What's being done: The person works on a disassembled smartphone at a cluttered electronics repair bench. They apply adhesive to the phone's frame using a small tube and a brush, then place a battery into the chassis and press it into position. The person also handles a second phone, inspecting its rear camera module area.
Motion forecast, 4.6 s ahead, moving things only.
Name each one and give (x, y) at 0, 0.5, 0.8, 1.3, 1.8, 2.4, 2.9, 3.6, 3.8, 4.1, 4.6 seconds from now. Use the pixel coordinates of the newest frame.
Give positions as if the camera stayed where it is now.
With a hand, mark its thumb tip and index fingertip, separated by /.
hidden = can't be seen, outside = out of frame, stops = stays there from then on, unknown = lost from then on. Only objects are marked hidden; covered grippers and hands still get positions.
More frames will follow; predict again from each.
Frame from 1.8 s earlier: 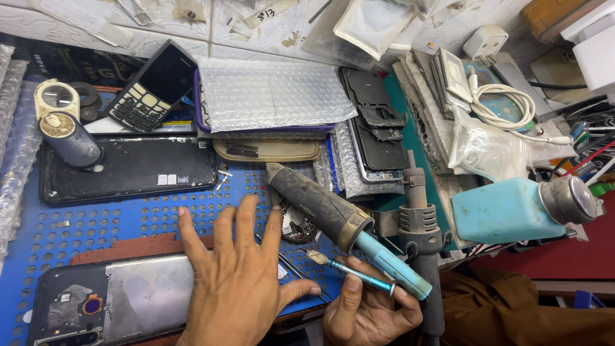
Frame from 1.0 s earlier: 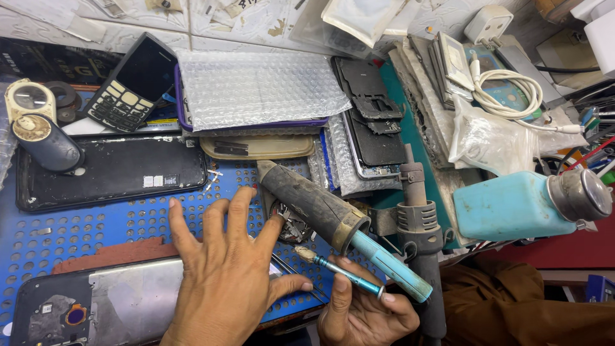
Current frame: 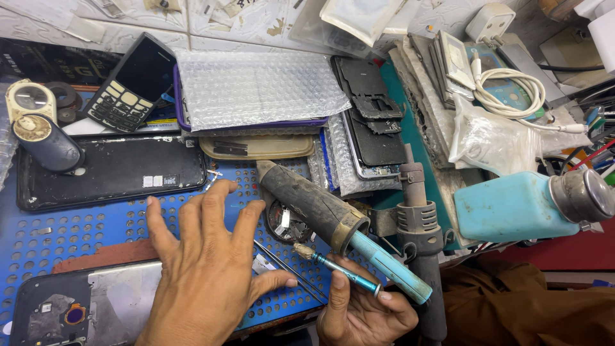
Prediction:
small blue precision screwdriver: (337, 269) (344, 280) (324, 337) outside outside outside outside outside outside outside outside
left hand: (292, 282)/(256, 201) (293, 289)/(264, 213) (282, 339)/(253, 289) outside/(257, 324) outside/(293, 311) outside outside outside outside outside outside
right hand: (340, 272)/(383, 287) (349, 281)/(393, 297) (339, 329)/(389, 321) outside outside outside outside outside outside outside outside

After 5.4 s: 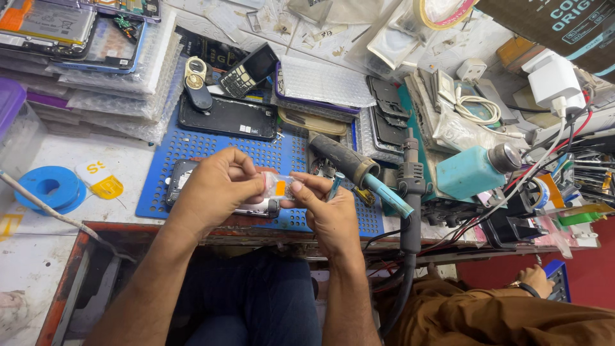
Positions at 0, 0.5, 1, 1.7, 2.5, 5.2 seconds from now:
small blue precision screwdriver: (333, 190) (328, 173) (326, 173) (337, 191) (332, 225) outside
small clear plastic bag with orange label: (279, 187) (289, 166) (292, 165) (308, 174) (317, 194) hidden
left hand: (268, 182)/(260, 180) (270, 168)/(276, 160) (280, 174)/(281, 163) (264, 155)/(261, 148) (299, 193)/(292, 162) unknown
right hand: (296, 184)/(292, 176) (291, 170)/(293, 160) (295, 167)/(293, 163) (311, 178)/(310, 172) (322, 205)/(319, 198) (602, 154)/(613, 156)

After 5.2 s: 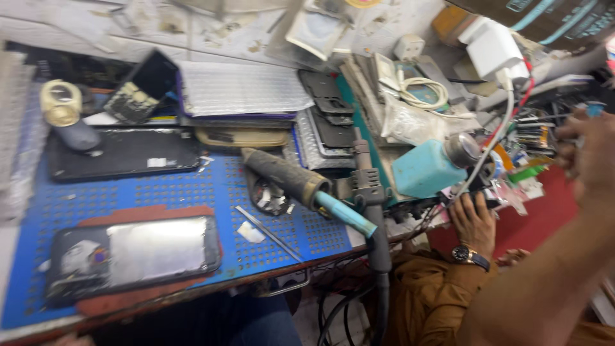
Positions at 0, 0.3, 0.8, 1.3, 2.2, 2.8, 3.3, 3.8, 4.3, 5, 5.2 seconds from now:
small blue precision screwdriver: (588, 117) (415, 322) (152, 188) (185, 223) (177, 251) (196, 236) (188, 235) (212, 229) (218, 211) (202, 221) (189, 227)
right hand: (547, 129)/(557, 130) (381, 282)/(415, 273) (149, 194)/(173, 169) (194, 220)/(229, 188) (184, 256)/(217, 229) (201, 240)/(223, 213) (193, 240)/(210, 215) (217, 226)/(251, 200) (218, 206)/(250, 181) (201, 217)/(231, 190) (186, 234)/(204, 205)

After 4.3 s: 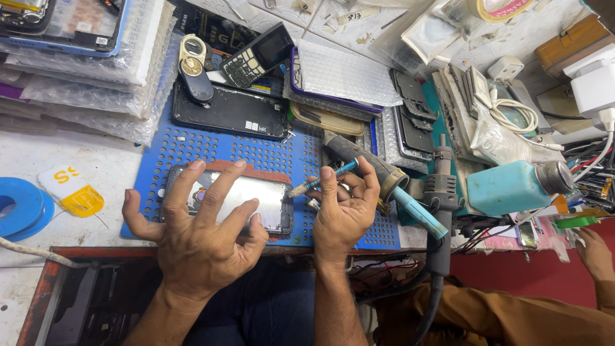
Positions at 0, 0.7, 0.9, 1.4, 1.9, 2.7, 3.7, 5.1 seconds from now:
small blue precision screwdriver: (324, 178) (318, 181) (310, 183) (310, 184) (307, 181) (280, 143) (298, 193) (314, 196)
left hand: (256, 213)/(249, 213) (256, 211)/(248, 213) (255, 211)/(247, 213) (255, 211)/(248, 212) (255, 210)/(248, 212) (245, 203)/(221, 181) (252, 203)/(233, 211) (253, 220)/(244, 212)
right hand: (328, 173)/(358, 158) (316, 178)/(351, 160) (302, 190)/(333, 167) (298, 190)/(327, 168) (295, 192)/(324, 168) (277, 145)/(305, 123) (301, 196)/(341, 175) (312, 203)/(343, 179)

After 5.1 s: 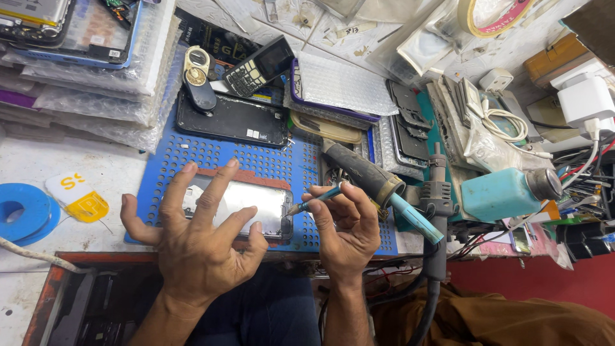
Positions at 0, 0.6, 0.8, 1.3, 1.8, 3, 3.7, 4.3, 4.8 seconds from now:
small blue precision screwdriver: (316, 200) (314, 207) (313, 203) (306, 199) (308, 203) (297, 276) (344, 267) (191, 182) outside
left hand: (258, 223)/(248, 216) (255, 218)/(249, 218) (255, 217)/(249, 218) (255, 218)/(249, 217) (255, 216)/(248, 218) (254, 215)/(248, 216) (162, 267)/(45, 245) (178, 260)/(126, 240) (176, 263)/(141, 232)
right hand: (314, 207)/(343, 184) (302, 211)/(336, 192) (303, 210)/(333, 187) (300, 212)/(330, 185) (296, 211)/(329, 190) (283, 250)/(290, 235) (320, 263)/(328, 238) (178, 223)/(217, 153) unknown

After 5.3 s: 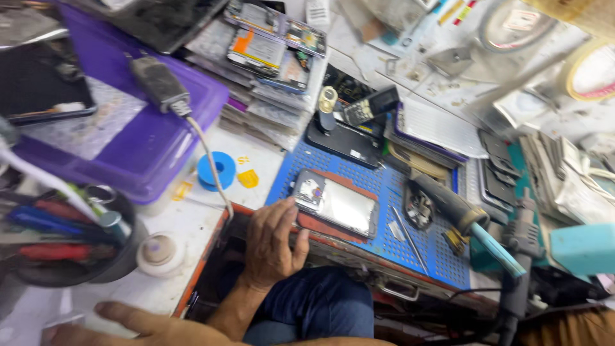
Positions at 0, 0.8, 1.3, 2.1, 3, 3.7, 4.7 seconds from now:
white B-7000 adhesive tube: (63, 319) (371, 266) (377, 275) (293, 196) (259, 164) stops
left hand: (302, 231)/(289, 209) (325, 276)/(312, 246) (322, 270)/(320, 259) (295, 227)/(267, 211) (291, 199)/(274, 187) (303, 210)/(305, 202) (301, 211)/(303, 202)

